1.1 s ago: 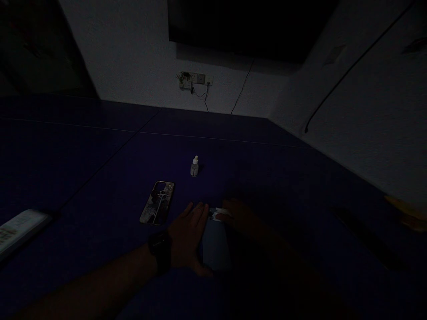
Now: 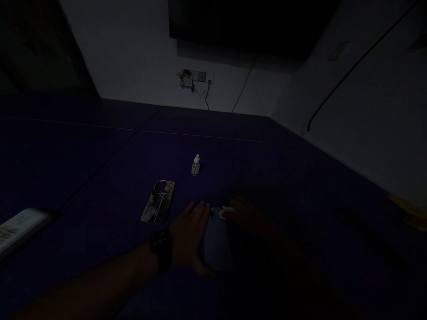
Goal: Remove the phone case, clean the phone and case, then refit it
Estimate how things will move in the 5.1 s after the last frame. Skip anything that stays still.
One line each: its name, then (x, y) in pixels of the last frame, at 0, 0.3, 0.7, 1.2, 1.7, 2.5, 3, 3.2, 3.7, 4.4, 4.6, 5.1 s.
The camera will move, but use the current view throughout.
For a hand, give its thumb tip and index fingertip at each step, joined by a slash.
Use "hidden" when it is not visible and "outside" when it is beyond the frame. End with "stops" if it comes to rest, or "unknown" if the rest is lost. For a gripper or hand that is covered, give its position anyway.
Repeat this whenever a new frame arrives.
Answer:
white cleaning wipe: (227, 212) (222, 218) (224, 221) (220, 215) (223, 211) (223, 222) (220, 217) (223, 226) (224, 219) (224, 222) (218, 225) (224, 233)
right hand: (221, 213)/(225, 214) (218, 220)/(223, 219) (216, 224)/(219, 219) (218, 220)/(222, 216) (221, 212)/(221, 204) (221, 223)/(224, 222) (221, 221)/(222, 215) (222, 226)/(223, 218) (224, 222)/(226, 220) (222, 223)/(225, 221) (220, 228)/(223, 224) (222, 234)/(224, 229)

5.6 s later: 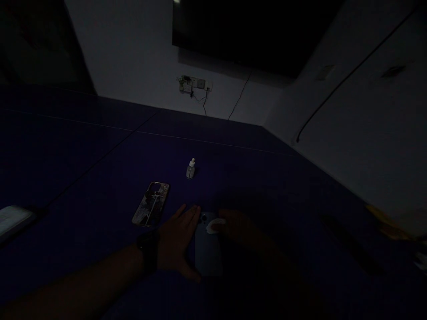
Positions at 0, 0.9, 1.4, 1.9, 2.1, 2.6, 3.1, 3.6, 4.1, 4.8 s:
white cleaning wipe: (214, 225) (207, 233) (211, 234) (210, 227) (201, 233) (202, 237) (208, 239) (211, 229) (208, 225) (209, 228)
right hand: (212, 226)/(218, 227) (206, 234)/(210, 233) (207, 233)/(211, 231) (207, 228)/(211, 227) (201, 234)/(205, 229) (202, 235)/(206, 230) (206, 236)/(209, 234) (208, 229)/(211, 229) (206, 226)/(209, 225) (205, 229)/(209, 226)

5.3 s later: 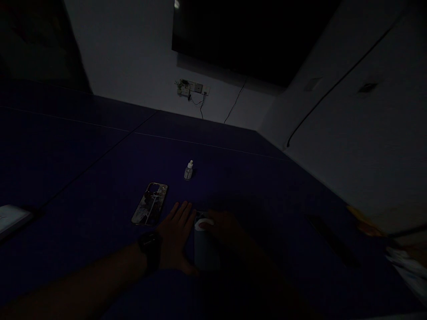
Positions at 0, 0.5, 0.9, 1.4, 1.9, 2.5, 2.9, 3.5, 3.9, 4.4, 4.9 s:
white cleaning wipe: (203, 224) (220, 262) (219, 252) (222, 261) (214, 215) (215, 232) (216, 244) (210, 244) (207, 243) (212, 257) (212, 261)
right hand: (202, 226)/(206, 224) (221, 262)/(216, 259) (215, 254)/(214, 253) (220, 259)/(218, 258) (212, 215)/(217, 219) (212, 231)/(215, 234) (212, 243)/(214, 246) (208, 250)/(210, 246) (204, 248)/(208, 244) (208, 257)/(211, 253) (210, 260)/(210, 257)

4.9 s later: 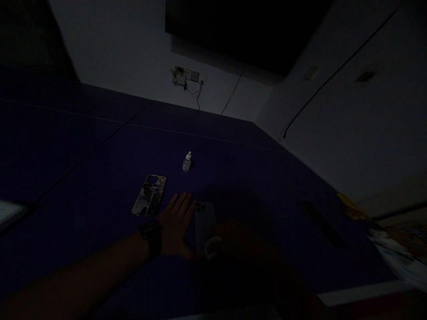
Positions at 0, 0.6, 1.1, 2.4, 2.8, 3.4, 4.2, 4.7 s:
white cleaning wipe: (211, 246) (200, 230) (203, 224) (210, 214) (217, 209) (229, 208) (221, 219) (221, 216)
left hand: (199, 257)/(195, 204) (197, 256)/(195, 204) (197, 255)/(195, 205) (197, 254)/(196, 205) (187, 253)/(200, 209) (192, 240)/(204, 212) (199, 243)/(205, 215) (199, 242)/(205, 215)
right hand: (209, 246)/(210, 243) (202, 235)/(205, 230) (203, 228)/(206, 224) (205, 216)/(208, 213) (217, 210)/(218, 208) (226, 207)/(223, 205) (217, 220)/(223, 219) (218, 212)/(223, 213)

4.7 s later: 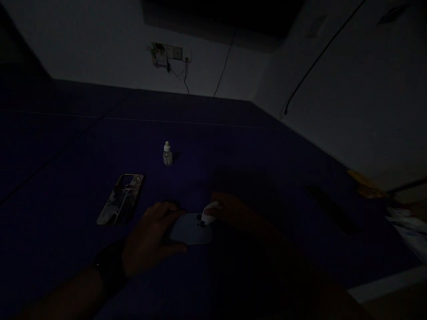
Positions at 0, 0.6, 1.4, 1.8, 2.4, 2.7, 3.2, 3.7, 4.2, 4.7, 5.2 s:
white cleaning wipe: (209, 213) (212, 215) (204, 218) (203, 218) (206, 216) (208, 218) (209, 218) (202, 223) (204, 225) (199, 218) (209, 211)
right hand: (206, 210)/(212, 210) (210, 218)/(211, 213) (199, 221)/(205, 218) (198, 220)/(204, 217) (203, 216)/(208, 217) (205, 219)/(209, 220) (207, 222)/(211, 220) (199, 228)/(203, 223) (201, 231)/(206, 224) (192, 218)/(201, 216) (204, 210)/(212, 208)

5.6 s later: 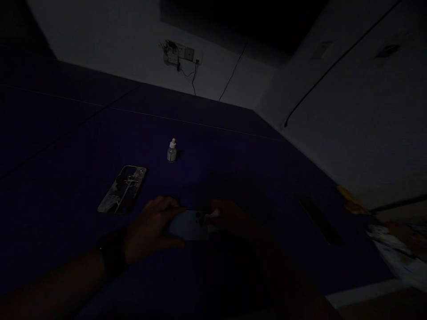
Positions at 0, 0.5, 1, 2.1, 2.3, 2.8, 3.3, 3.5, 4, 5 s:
white cleaning wipe: (211, 218) (201, 217) (195, 217) (199, 219) (204, 217) (202, 219) (195, 216) (195, 212) (209, 207) (203, 214)
right hand: (205, 220)/(211, 218) (198, 219)/(202, 209) (197, 224)/(199, 213) (199, 224)/(203, 216) (201, 224)/(205, 216) (198, 225)/(203, 218) (191, 217)/(196, 212) (192, 209)/(195, 204) (206, 207)/(209, 205) (201, 208)/(204, 207)

